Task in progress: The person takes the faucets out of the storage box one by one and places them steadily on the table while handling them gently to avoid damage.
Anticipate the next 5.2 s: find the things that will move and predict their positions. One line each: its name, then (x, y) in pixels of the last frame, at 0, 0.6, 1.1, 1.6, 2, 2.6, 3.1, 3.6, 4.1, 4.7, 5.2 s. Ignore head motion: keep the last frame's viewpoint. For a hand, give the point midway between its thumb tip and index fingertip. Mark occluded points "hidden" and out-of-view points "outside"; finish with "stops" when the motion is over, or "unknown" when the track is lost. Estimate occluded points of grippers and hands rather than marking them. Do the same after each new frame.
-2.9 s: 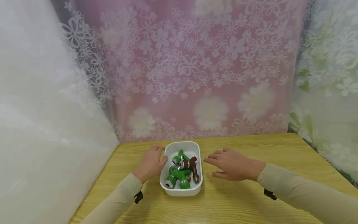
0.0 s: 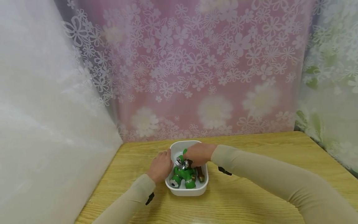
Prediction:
brown faucet: (197, 167) (197, 168) (199, 165) (202, 162) (214, 162) (225, 163) (228, 164) (227, 165) (225, 166) (224, 164) (221, 164)
right hand: (192, 165) (192, 166) (191, 160) (193, 157) (205, 157) (216, 158) (221, 162) stops

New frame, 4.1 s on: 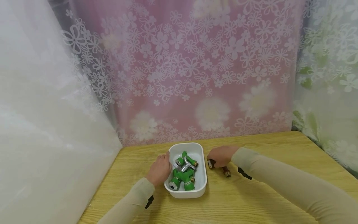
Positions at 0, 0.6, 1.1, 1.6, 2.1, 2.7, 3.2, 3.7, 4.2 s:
brown faucet: (222, 167) (221, 165) (218, 164) (215, 163) (214, 164) (213, 162) (217, 168) stops
right hand: (217, 165) (219, 165) (217, 164) (214, 163) (213, 162) (212, 160) (212, 156) (201, 162) (193, 169)

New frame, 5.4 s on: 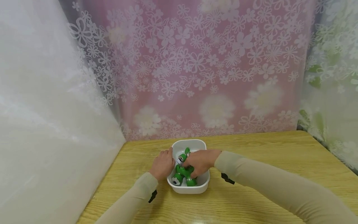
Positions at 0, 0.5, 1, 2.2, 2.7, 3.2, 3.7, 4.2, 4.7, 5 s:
green faucet: (187, 173) (188, 173) (187, 172) (191, 165) (198, 164) (204, 162) (212, 156) (221, 152) (230, 150) (234, 151)
right hand: (191, 175) (191, 175) (191, 173) (196, 168) (204, 167) (209, 165) (216, 161) (225, 157) (234, 154) (237, 154)

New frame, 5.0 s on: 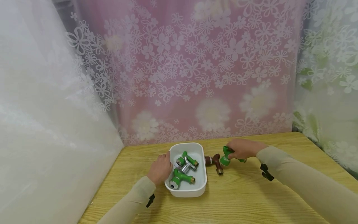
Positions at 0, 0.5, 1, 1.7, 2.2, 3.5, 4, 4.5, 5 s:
green faucet: (230, 153) (232, 154) (234, 154) (235, 155) (236, 155) (236, 158) (233, 157) stops
right hand: (233, 156) (236, 158) (239, 157) (241, 158) (239, 157) (230, 159) stops

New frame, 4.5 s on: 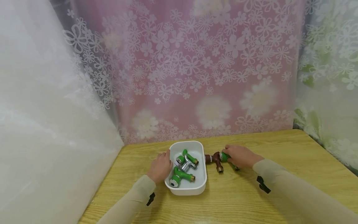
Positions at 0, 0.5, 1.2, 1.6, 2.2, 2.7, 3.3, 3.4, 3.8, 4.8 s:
green faucet: (231, 157) (230, 158) (222, 153) stops
right hand: (229, 158) (228, 157) (225, 154) (213, 153) (197, 160) (188, 166) (183, 174) (183, 174) (182, 176) (185, 178)

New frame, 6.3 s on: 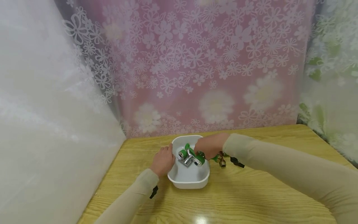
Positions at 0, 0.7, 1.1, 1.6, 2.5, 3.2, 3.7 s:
green faucet: (206, 156) (224, 151) (234, 149) (243, 149) (254, 150) stops
right hand: (206, 158) (224, 154) (235, 153) (243, 151) (253, 151) stops

